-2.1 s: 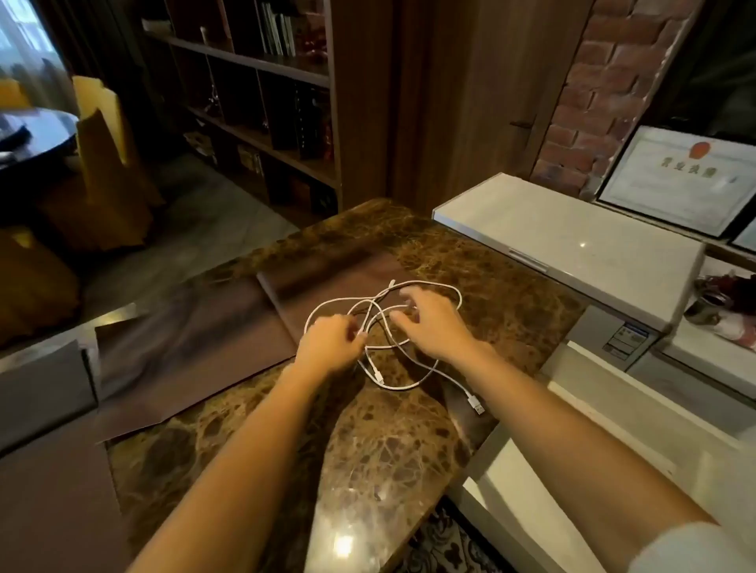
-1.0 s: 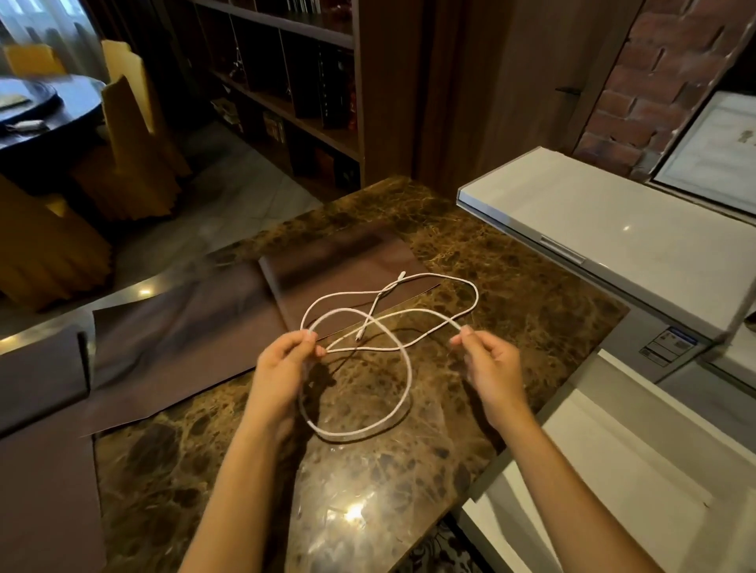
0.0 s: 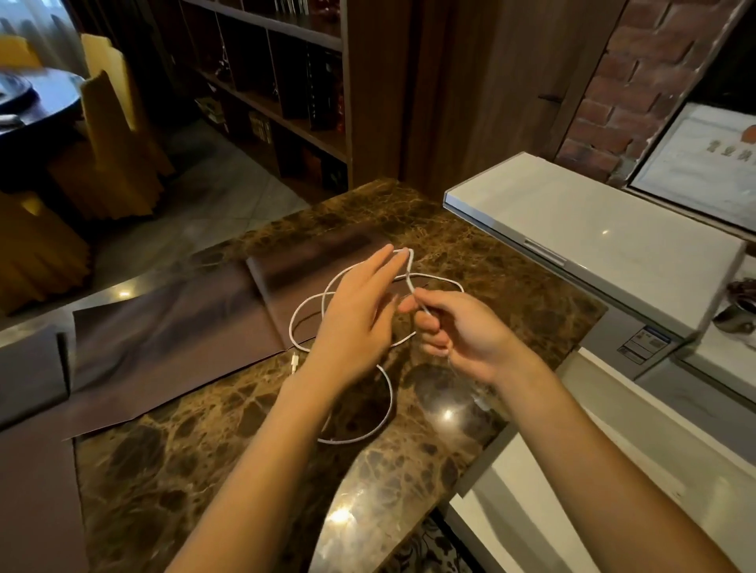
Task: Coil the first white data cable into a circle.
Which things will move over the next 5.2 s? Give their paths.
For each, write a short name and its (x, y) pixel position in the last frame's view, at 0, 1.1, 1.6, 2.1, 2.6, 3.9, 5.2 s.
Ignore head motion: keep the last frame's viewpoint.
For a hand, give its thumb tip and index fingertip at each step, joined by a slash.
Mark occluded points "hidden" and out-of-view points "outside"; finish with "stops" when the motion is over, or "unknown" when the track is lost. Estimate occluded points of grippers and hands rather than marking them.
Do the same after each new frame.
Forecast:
thick white data cable: (384, 343) (392, 340) (394, 333) (400, 314) (368, 323) (354, 368) (392, 382)
left hand: (397, 301)/(403, 253) (407, 300)/(414, 279) (402, 295)/(420, 265) (405, 289)/(413, 273) (404, 303)/(410, 286) (424, 331)/(444, 335) (453, 300)/(404, 336)
right hand: (415, 291)/(400, 312) (419, 311)/(402, 321) (418, 321)/(396, 320) (419, 326)/(398, 330) (435, 305)/(413, 313) (430, 310)/(419, 331) (418, 351)/(405, 390)

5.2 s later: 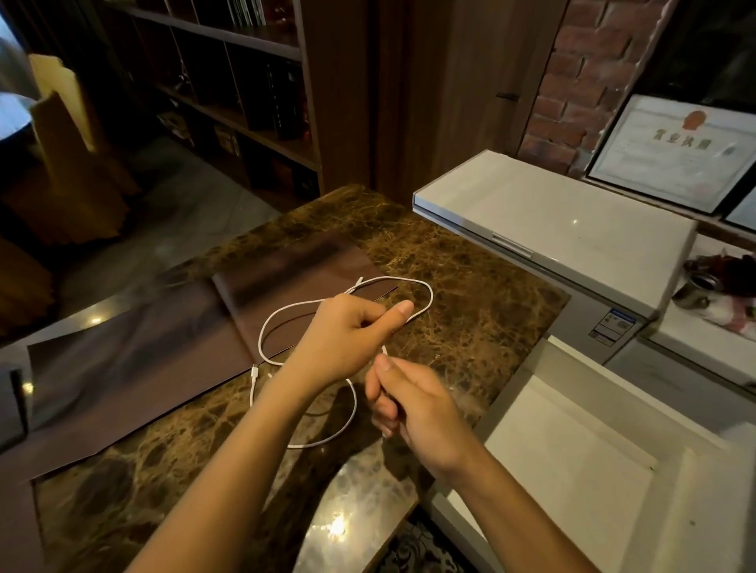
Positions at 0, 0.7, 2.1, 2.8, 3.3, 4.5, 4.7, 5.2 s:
thick white data cable: (352, 390) (430, 397) (365, 409) (394, 388) (389, 383) (409, 356) (416, 355) (421, 358)
left hand: (410, 303)/(363, 342) (436, 404)/(443, 430) (397, 322)/(389, 368) (420, 380)/(401, 424) (411, 304)/(377, 346) (418, 368)/(431, 401) (425, 381)/(423, 412) (407, 383)/(367, 416)
right hand: (378, 356)/(365, 396) (428, 309)/(411, 329) (398, 331)/(386, 363) (413, 306)/(401, 334) (381, 345)/(369, 387) (409, 276)/(394, 303) (403, 290)/(388, 319) (429, 289)/(416, 310)

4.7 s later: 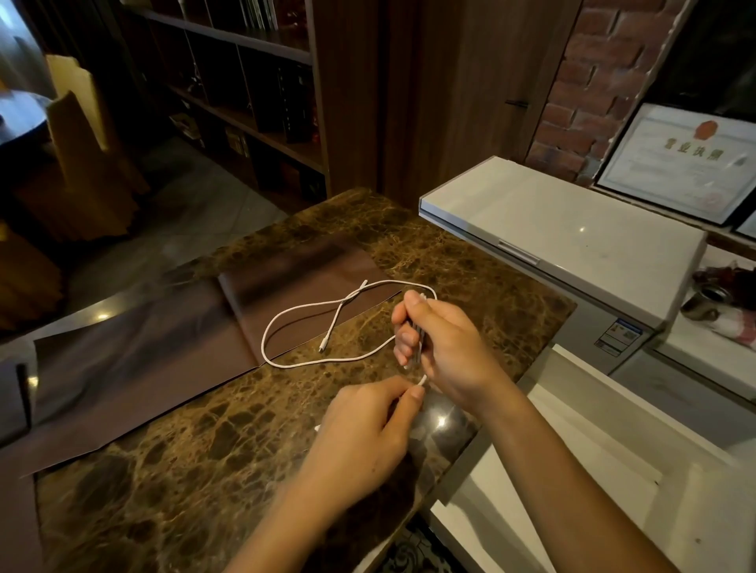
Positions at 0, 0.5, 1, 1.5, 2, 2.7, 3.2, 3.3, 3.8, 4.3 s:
thick white data cable: (418, 360) (424, 364) (417, 371) (378, 393) (394, 382) (438, 381) (410, 385) (399, 388) (399, 405) (400, 408)
left hand: (427, 387)/(424, 418) (409, 388)/(367, 421) (412, 417)/(373, 443) (406, 325)/(362, 369) (409, 333)/(395, 382) (417, 375)/(442, 406) (388, 383)/(398, 404) (382, 381)/(394, 400) (375, 397)/(390, 381) (383, 393)/(402, 379)
right hand: (406, 294)/(391, 323) (434, 294)/(420, 315) (431, 300)/(421, 312) (377, 361)/(356, 397) (399, 342)/(400, 391) (444, 314)/(474, 376) (418, 339)/(421, 386) (420, 348)/(413, 390) (408, 357)/(409, 398) (405, 368)/(402, 410)

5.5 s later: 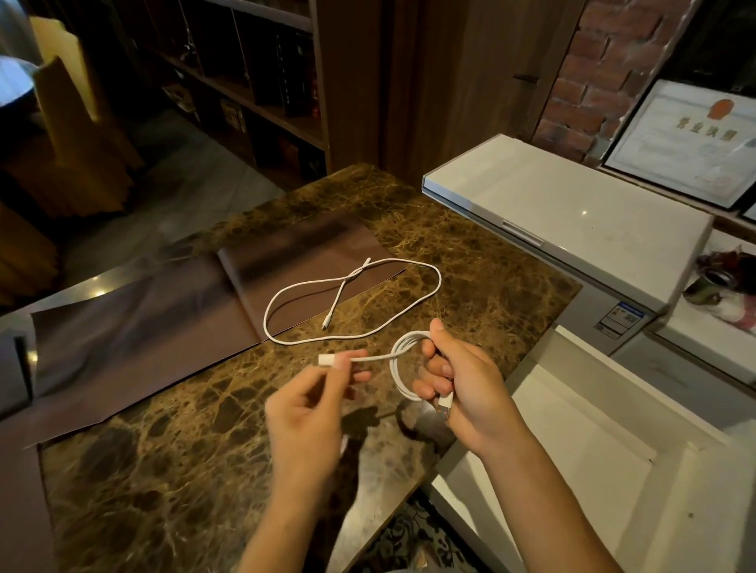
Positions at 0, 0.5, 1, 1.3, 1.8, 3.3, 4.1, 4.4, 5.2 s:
thick white data cable: (410, 365) (395, 375) (375, 383) (379, 384) (380, 388) (316, 391) (176, 433) (140, 445) (140, 446)
left hand: (344, 362)/(360, 356) (369, 347)/(392, 375) (353, 352)/(365, 363) (364, 357)/(378, 361) (362, 361)/(386, 361) (295, 393)/(295, 365) (131, 445)/(142, 422) (117, 453)/(110, 426) (153, 460)/(141, 421)
right hand: (431, 322)/(424, 354) (407, 329)/(397, 368) (412, 386)/(394, 400) (406, 402)/(403, 402) (388, 386)/(404, 364) (333, 384)/(333, 352) (197, 415)/(189, 390) (156, 443)/(141, 420) (156, 453)/(148, 421)

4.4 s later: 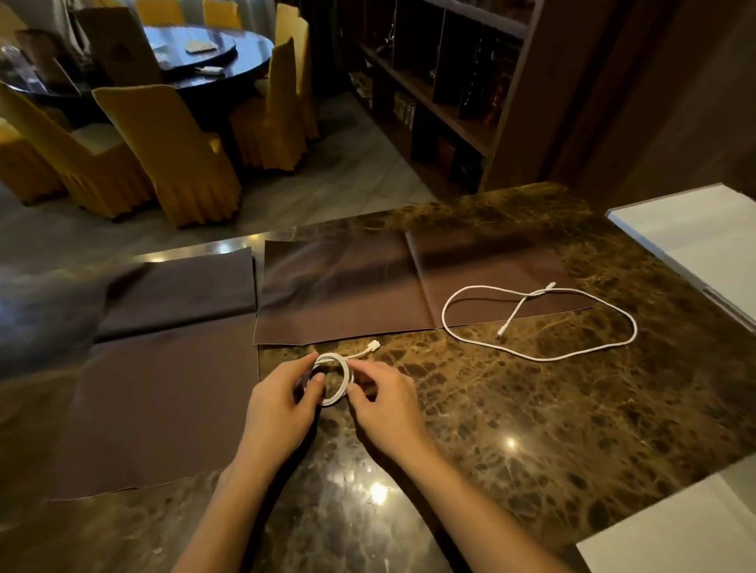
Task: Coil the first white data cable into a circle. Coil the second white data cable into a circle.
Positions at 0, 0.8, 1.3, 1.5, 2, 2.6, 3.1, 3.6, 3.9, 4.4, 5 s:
thin white data cable: (537, 323) (537, 323) (537, 323) (537, 323) (537, 323) (531, 336) (534, 345) (536, 347) (574, 355) (589, 357) (586, 368)
left hand: (322, 378)/(318, 353) (338, 395)/(333, 358) (345, 389)/(341, 359) (353, 393)/(345, 348) (427, 365)/(420, 339) (498, 387)/(502, 375) (522, 323)/(516, 309) (547, 293)/(541, 295) (620, 306)/(610, 302) (573, 290)/(578, 297) (622, 295)/(622, 304)
right hand: (351, 383)/(343, 359) (347, 391)/(342, 361) (351, 393)/(345, 366) (387, 380)/(377, 363) (509, 350)/(498, 345) (511, 396)/(501, 390) (547, 387)/(538, 371) (591, 420)/(586, 403) (651, 316)/(649, 286) (664, 306)/(649, 311) (626, 308)/(606, 304)

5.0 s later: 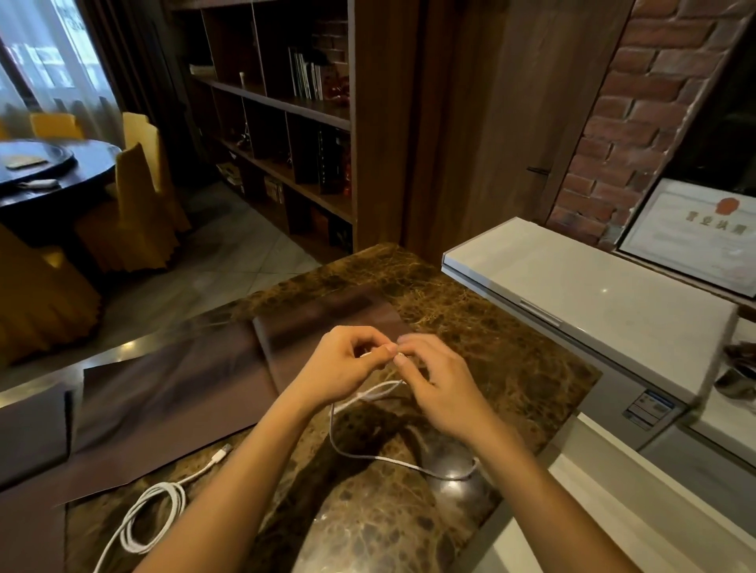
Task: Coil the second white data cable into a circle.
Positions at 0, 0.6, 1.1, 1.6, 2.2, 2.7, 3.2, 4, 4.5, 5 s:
thin white data cable: (396, 413) (385, 418) (385, 416) (380, 412) (369, 406) (375, 415) (405, 409) (402, 447) (389, 459) (390, 472)
left hand: (395, 346)/(399, 352) (392, 346)/(400, 361) (389, 349)/(396, 347) (410, 347)/(413, 345) (407, 354)/(411, 349) (411, 357)/(420, 358) (462, 402)/(476, 422) (442, 384)/(425, 420) (431, 361)/(395, 411) (429, 369)/(404, 419)
right hand: (400, 355)/(391, 354) (394, 347)/(388, 329) (397, 346)/(391, 362) (419, 339)/(414, 368) (431, 361)/(418, 375) (430, 362)/(422, 381) (468, 309)/(445, 316) (419, 383)/(405, 412) (409, 404)/(400, 442) (419, 410)/(408, 440)

